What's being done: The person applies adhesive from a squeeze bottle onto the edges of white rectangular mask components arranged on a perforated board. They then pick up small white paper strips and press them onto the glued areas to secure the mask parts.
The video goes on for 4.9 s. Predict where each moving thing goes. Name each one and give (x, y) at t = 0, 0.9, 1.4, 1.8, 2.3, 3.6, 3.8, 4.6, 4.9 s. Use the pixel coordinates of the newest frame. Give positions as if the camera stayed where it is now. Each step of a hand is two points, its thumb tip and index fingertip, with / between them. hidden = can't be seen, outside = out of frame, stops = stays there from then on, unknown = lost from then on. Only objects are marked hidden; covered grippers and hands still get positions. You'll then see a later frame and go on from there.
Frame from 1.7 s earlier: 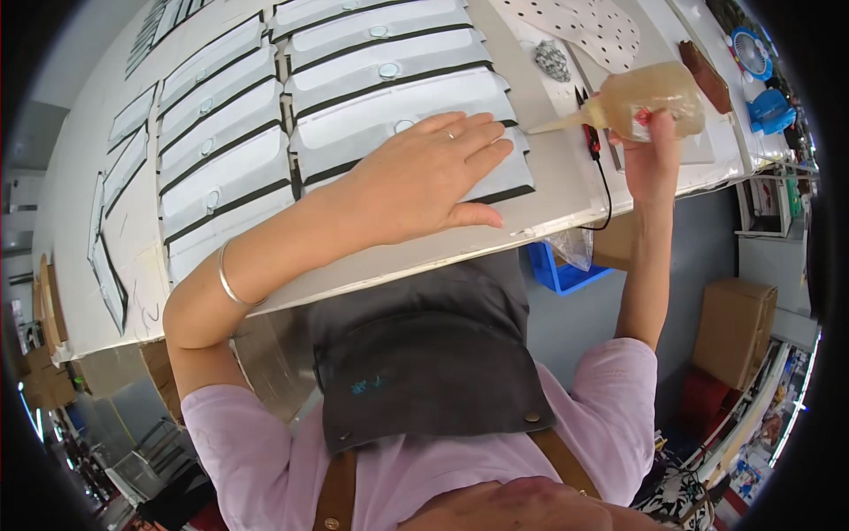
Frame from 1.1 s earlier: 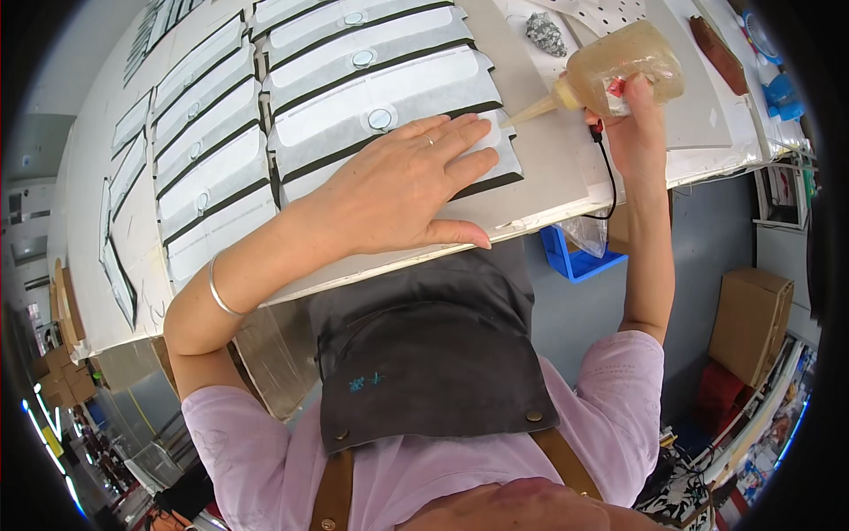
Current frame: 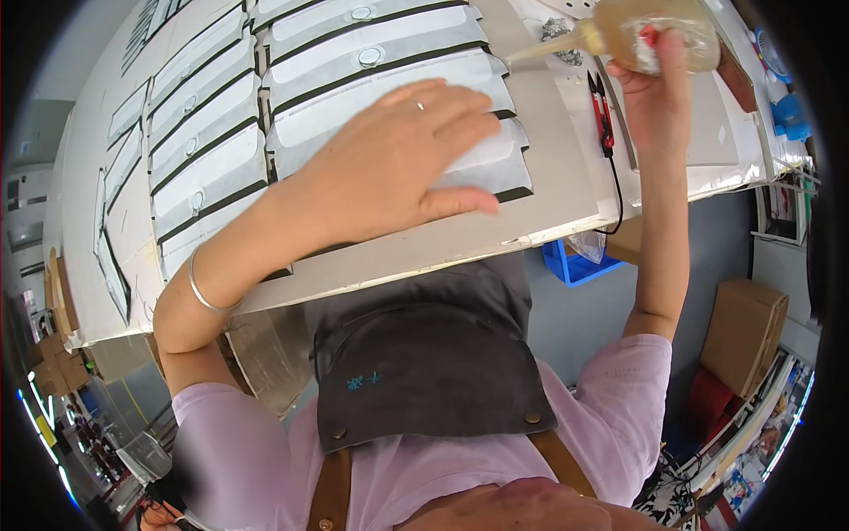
amber glue squeeze bottle: (650, 32) (621, 29) outside outside outside outside outside hidden outside
right hand: (678, 43)/(646, 17) (634, 33)/(605, 14) unknown

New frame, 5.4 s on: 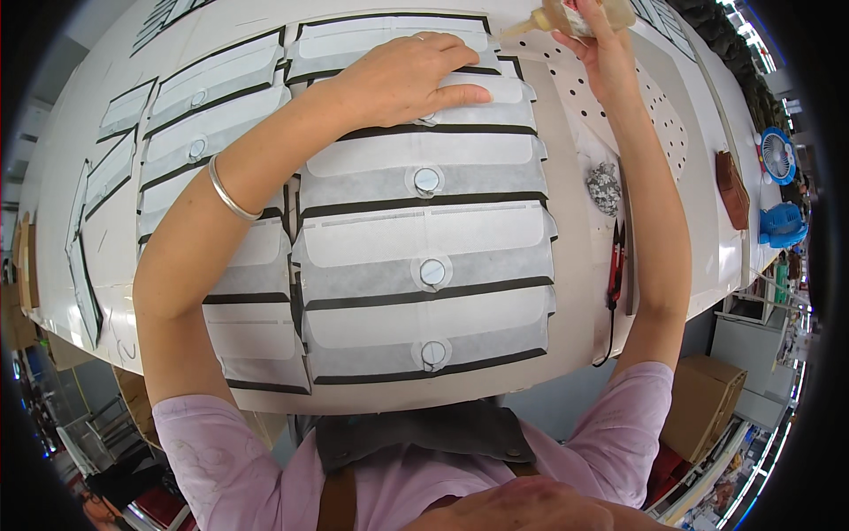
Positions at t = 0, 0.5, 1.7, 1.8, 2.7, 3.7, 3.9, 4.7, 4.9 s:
amber glue squeeze bottle: (588, 12) (591, 25) (656, 145) (656, 147) (682, 156) stops
clear bag of metal pieces: (604, 187) (604, 187) (604, 187) (604, 187) (596, 112) (568, 94) stops
bunch of white paper strips: hidden hidden hidden hidden hidden (600, 183) (612, 188) (625, 188) (607, 213)
right hand: outside (592, 9)/(583, 1) (669, 140)/(666, 137) (663, 138)/(661, 135) (557, 175)/(558, 129) (619, 197)/(621, 191) (624, 200)/(622, 195) (643, 209)/(647, 184) (623, 217)/(620, 205)

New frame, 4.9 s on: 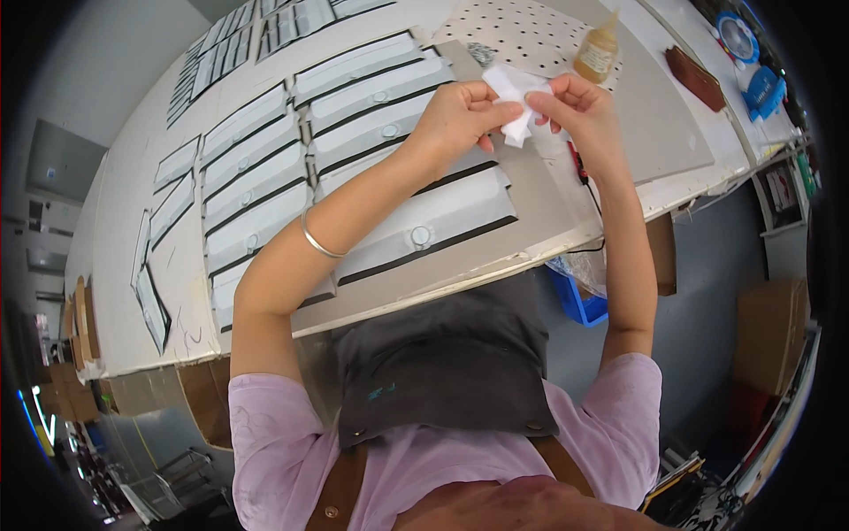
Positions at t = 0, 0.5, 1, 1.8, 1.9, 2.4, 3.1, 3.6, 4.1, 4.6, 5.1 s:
bunch of white paper strips: (515, 101) (372, 239) (361, 350) (381, 344) (383, 344) (327, 308) (313, 294) (308, 289) (335, 369) (357, 359) (362, 353)
single white paper strip: hidden hidden (377, 272) (354, 249) (355, 248) (337, 257) stops
single white paper strip: hidden hidden hidden hidden hidden hidden hidden (307, 266) (346, 283) (325, 270) (323, 271)
left hand: (525, 107)/(516, 117) (370, 240)/(379, 237) (351, 341)/(356, 334) (359, 341)/(363, 333) (361, 340)/(365, 331) (326, 309)/(318, 303) (320, 306)/(316, 298) (324, 308)/(318, 293) (327, 355)/(329, 351) (343, 354)/(344, 343) (341, 349)/(341, 341)
right hand: (529, 99)/(532, 96) (393, 229)/(394, 219) (377, 258)/(385, 253) (347, 237)/(362, 235) (349, 238)/(361, 231) (345, 273)/(336, 262) (323, 278)/(319, 273) (314, 271)/(314, 265) (347, 265)/(353, 260) (328, 245)/(338, 237) (332, 225)/(343, 216)

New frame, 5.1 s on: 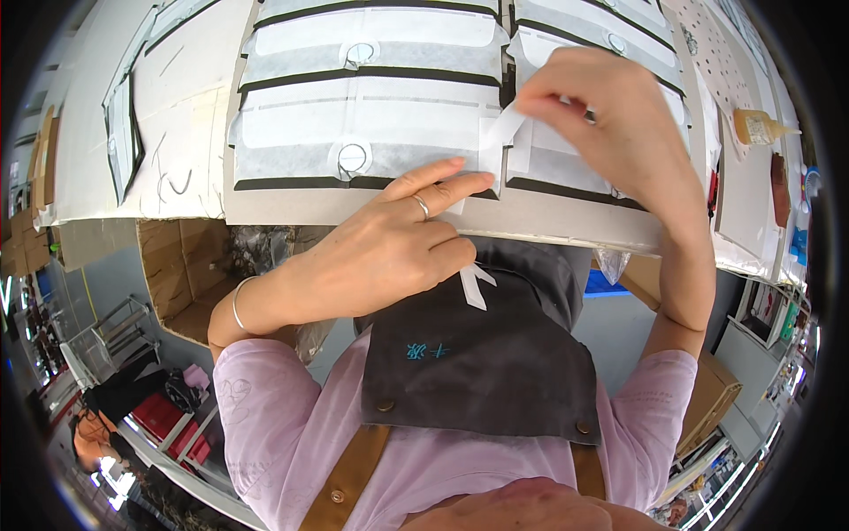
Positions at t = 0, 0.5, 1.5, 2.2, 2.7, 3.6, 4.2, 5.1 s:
bunch of white paper strips: (475, 281) (484, 257) (503, 174) (337, 335) (365, 186) (464, 149) (446, 131) (485, 64)
single white paper strip: (505, 126) (546, 97) (519, 64) hidden hidden (523, 78) stops
single white paper strip: (455, 207) (455, 207) (455, 207) (435, 196) (468, 58) (489, 56) (489, 53) hidden
left hand: (438, 265)/(447, 254) (445, 256)/(457, 246) (506, 196)/(480, 170) (326, 348)/(322, 333) (372, 221)/(367, 197) (445, 170)/(439, 147) (432, 164)/(434, 146) (474, 80)/(460, 66)
right hand: (533, 100)/(547, 98) (553, 75)/(574, 74) (548, 46)/(550, 38) (431, 198)/(427, 173) (463, 49)/(474, 51) (490, 35)/(503, 37) (537, 49)/(505, 36) (509, 15)/(509, 15)

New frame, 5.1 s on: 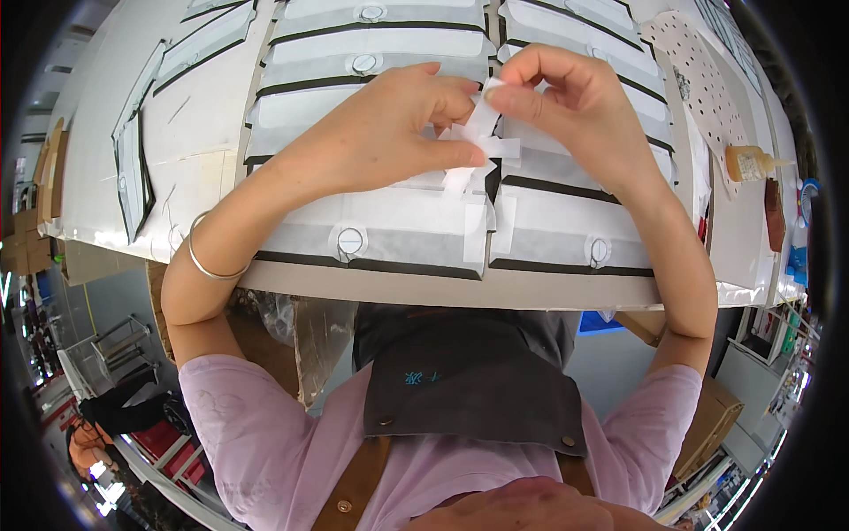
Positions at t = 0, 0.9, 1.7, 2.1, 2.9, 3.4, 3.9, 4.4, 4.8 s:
bunch of white paper strips: (474, 146) (477, 139) (488, 152) (419, 149) (451, 152) (462, 90) (461, 60) (482, 80) (498, 88)
single white paper strip: (487, 106) (515, 70) (514, 67) (514, 70) stops
single white paper strip: hidden hidden hidden (491, 86) (478, 52) stops
left hand: (463, 161)/(451, 144) (486, 152)/(469, 134) (487, 162)/(475, 143) (420, 163)/(407, 144) (453, 162)/(440, 144) (464, 94)/(447, 90) (472, 67)/(446, 70) (492, 95)/(470, 81) (508, 99)/(488, 89)
right hand: (497, 99)/(498, 94) (516, 60)/(523, 64) (524, 60)/(525, 60) (494, 61)/(500, 71) (482, 50)/(484, 42) (513, 65)/(492, 49) (522, 19)/(525, 27) (515, 12)/(528, 18) (516, 11)/(523, 10)

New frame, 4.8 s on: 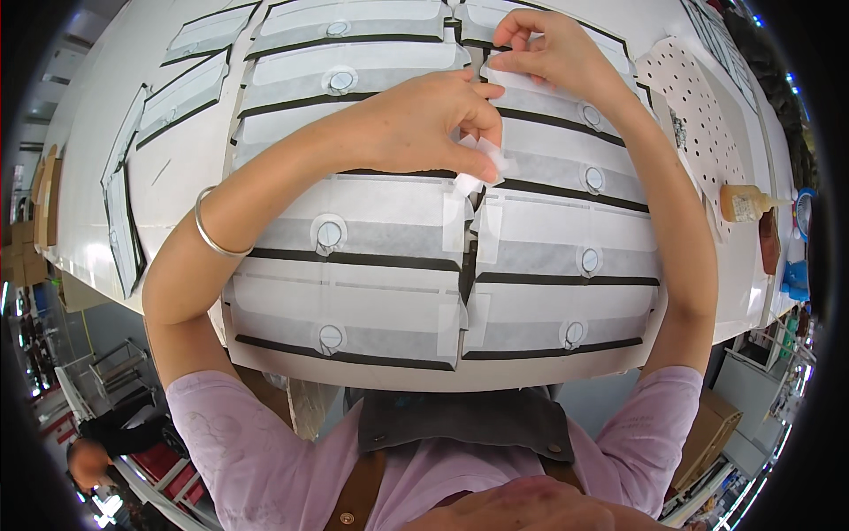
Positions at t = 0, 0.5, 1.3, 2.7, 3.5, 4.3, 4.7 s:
bunch of white paper strips: (478, 163) (449, 121) (427, 102) (447, 155) (449, 90) (457, 82) (460, 87)
single white paper strip: hidden hidden (449, 88) (468, 34) hidden hidden hidden
single white paper strip: hidden hidden hidden hidden (483, 74) (476, 17) (473, 16)
left hand: (488, 177)/(467, 163) (454, 128)/(438, 128) (429, 104)/(420, 103) (449, 158)/(434, 148) (459, 100)/(435, 102) (467, 98)/(447, 90) (464, 105)/(442, 93)
right hand: (502, 61)/(509, 58) (543, 86)/(505, 64) (457, 78)/(464, 82) (471, 35)/(483, 32) (488, 49)/(483, 57) (470, 7)/(476, 14) (471, 10)/(479, 16)

